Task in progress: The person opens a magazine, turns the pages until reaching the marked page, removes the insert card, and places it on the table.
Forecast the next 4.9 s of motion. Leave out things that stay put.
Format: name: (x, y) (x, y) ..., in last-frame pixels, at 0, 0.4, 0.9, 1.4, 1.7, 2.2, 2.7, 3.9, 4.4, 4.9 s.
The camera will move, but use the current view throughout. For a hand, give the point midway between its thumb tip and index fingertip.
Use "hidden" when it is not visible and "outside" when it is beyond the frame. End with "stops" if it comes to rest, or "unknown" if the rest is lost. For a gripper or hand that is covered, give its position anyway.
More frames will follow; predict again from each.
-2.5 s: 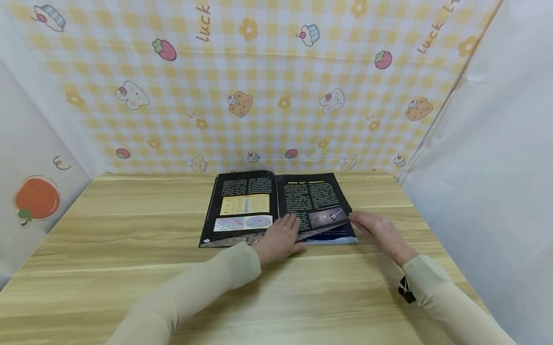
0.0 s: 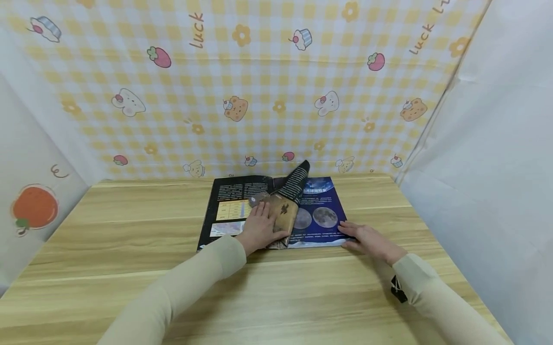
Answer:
left hand: (278, 224) (263, 229) (248, 240) (256, 241) (258, 243) (266, 240) (270, 239) (331, 228) (327, 216) (318, 207)
right hand: (339, 238) (339, 237) (339, 236) (339, 236) (341, 235) (347, 240) (346, 233) (348, 227) (350, 220) (339, 238)

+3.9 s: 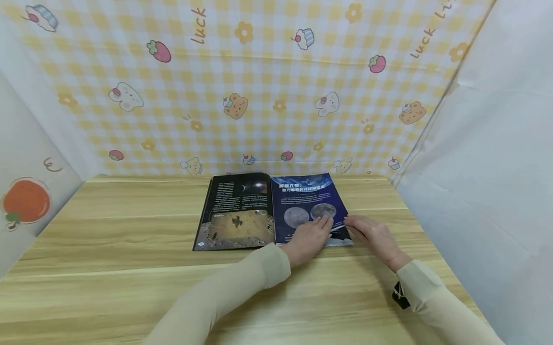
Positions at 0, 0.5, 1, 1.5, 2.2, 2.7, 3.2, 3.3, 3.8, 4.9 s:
left hand: (328, 228) (325, 217) (316, 207) (319, 226) (299, 225) (285, 223) (278, 227) (275, 228) (260, 236) (263, 235)
right hand: (345, 228) (348, 222) (336, 238) (336, 238) (337, 238) (337, 238) (338, 237) (338, 237) (338, 237) (343, 240)

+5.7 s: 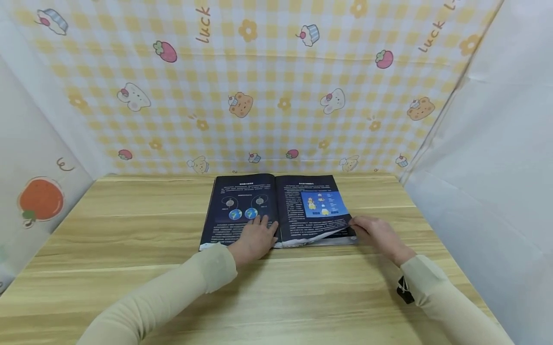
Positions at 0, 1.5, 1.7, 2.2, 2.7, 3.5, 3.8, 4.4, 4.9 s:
left hand: (274, 232) (330, 213) (330, 209) (313, 188) (270, 195) (242, 232) (231, 239) (222, 238) (228, 233)
right hand: (349, 228) (350, 219) (350, 214) (341, 233) stops

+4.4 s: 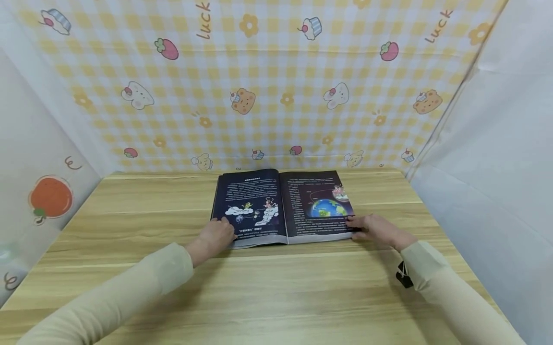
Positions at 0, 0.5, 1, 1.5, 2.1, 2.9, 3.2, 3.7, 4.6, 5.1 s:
left hand: (226, 235) (232, 230) (255, 226) (288, 223) (266, 223) (336, 223) (336, 215) (338, 221) (319, 227) (303, 229)
right hand: (347, 232) (348, 230) (352, 233) (353, 229) (352, 227) (354, 225) (359, 223) (349, 235) stops

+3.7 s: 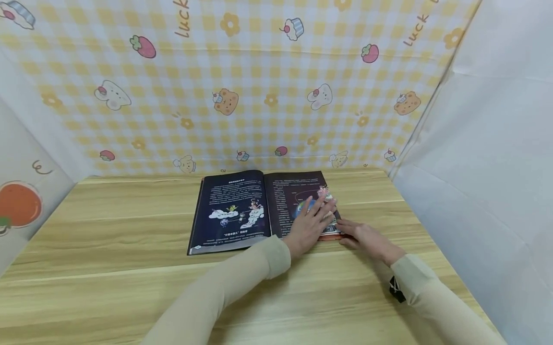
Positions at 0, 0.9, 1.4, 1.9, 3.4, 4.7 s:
left hand: (324, 221) (305, 228) (289, 230) (246, 233) (235, 232) (242, 229)

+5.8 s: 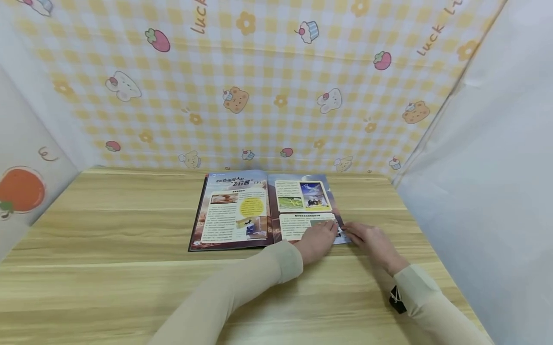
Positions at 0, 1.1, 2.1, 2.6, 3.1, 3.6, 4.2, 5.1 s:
left hand: (332, 232) (320, 227) (308, 239) (272, 234) (237, 235) (231, 237) (237, 232) (293, 234)

